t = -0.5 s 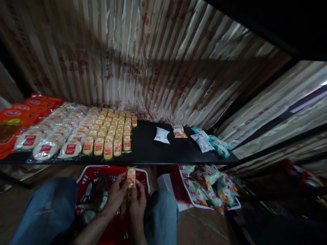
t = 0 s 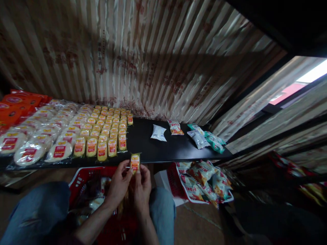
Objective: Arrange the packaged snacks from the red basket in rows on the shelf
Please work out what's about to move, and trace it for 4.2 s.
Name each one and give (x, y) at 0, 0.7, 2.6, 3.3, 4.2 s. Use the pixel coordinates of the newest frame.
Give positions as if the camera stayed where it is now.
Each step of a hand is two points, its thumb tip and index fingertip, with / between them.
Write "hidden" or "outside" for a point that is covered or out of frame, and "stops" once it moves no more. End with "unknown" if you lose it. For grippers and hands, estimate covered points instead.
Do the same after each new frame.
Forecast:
yellow snack packet with red label: (135, 163) (140, 138) (131, 123) stops
left hand: (132, 169)/(131, 162) (138, 146)/(137, 139) (142, 128)/(145, 125) (138, 128)/(139, 123) (140, 155)/(140, 149)
right hand: (139, 171)/(138, 167) (141, 144)/(141, 141) (134, 130)/(132, 127) (133, 128)/(133, 123) (138, 152)/(134, 148)

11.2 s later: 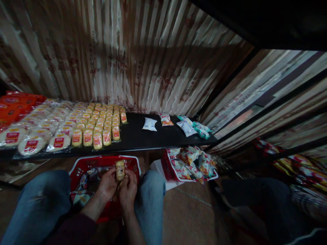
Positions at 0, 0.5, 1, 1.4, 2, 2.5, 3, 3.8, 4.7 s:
yellow snack packet with red label: (120, 170) (121, 173) (126, 166) (127, 164) (131, 154) (132, 142) (131, 138) (130, 128) (127, 120)
right hand: (127, 178)/(124, 173) (119, 179)/(124, 170) (129, 172)/(129, 166) (128, 171)/(129, 166) (132, 159)/(133, 154) (133, 147)/(134, 142) (132, 143)/(133, 139) (129, 133)/(132, 129) (128, 128)/(129, 124)

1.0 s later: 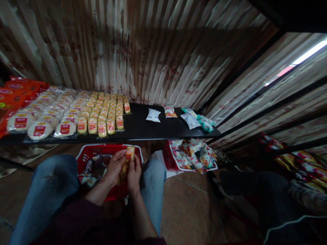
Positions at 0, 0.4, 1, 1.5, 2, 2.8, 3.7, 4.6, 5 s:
yellow snack packet with red label: (130, 153) (130, 152) (134, 142) (136, 131) (135, 128) (134, 118) (131, 110) stops
left hand: (128, 158)/(128, 151) (128, 156)/(129, 153) (130, 146)/(133, 146) (131, 139)/(134, 135) (132, 136)/(134, 131) (134, 123)/(136, 119) (135, 115)/(137, 111) (134, 115)/(135, 111) (133, 115)/(130, 111)
right hand: (132, 159)/(132, 154) (132, 157)/(132, 153) (136, 147)/(136, 143) (136, 135)/(137, 131) (135, 132)/(136, 129) (133, 123)/(135, 119) (131, 117)/(133, 113) (132, 115)/(132, 111) (130, 113)/(131, 108)

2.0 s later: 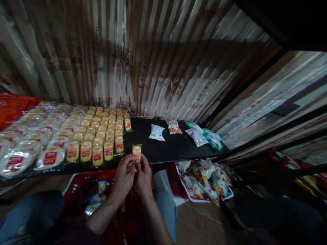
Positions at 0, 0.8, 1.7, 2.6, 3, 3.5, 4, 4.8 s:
yellow snack packet with red label: (136, 152) (135, 138) (131, 128) (130, 127) stops
left hand: (133, 165)/(136, 159) (136, 146)/(138, 141) (136, 136)/(139, 131) (135, 134)/(136, 130) (134, 134)/(131, 129) (134, 134)/(131, 128) (134, 135)/(133, 130) (140, 166)/(142, 157)
right hand: (137, 159)/(138, 153) (134, 144)/(137, 139) (132, 136)/(133, 131) (132, 133)/(132, 128) (131, 130)/(132, 124) (131, 131)/(131, 125) (132, 133)/(134, 127) (140, 161)/(137, 152)

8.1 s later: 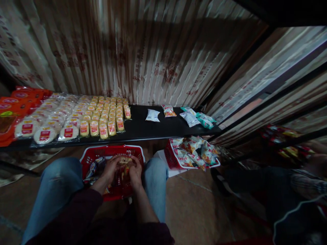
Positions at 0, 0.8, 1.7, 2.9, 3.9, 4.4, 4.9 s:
yellow snack packet with red label: (124, 161) (123, 157) (126, 155) (130, 153) (129, 151) (127, 150) (130, 148)
left hand: (122, 158)/(122, 157) (120, 154)/(120, 154) (125, 151)/(124, 149) (128, 159)/(126, 155) (127, 156)/(126, 155) (124, 155)/(127, 154) (127, 152)/(130, 152)
right hand: (131, 160)/(130, 157) (127, 161)/(128, 154) (134, 154)/(131, 157) (132, 157)/(133, 154) (130, 156)/(131, 154) (133, 155)/(133, 153) (135, 155)/(134, 151)

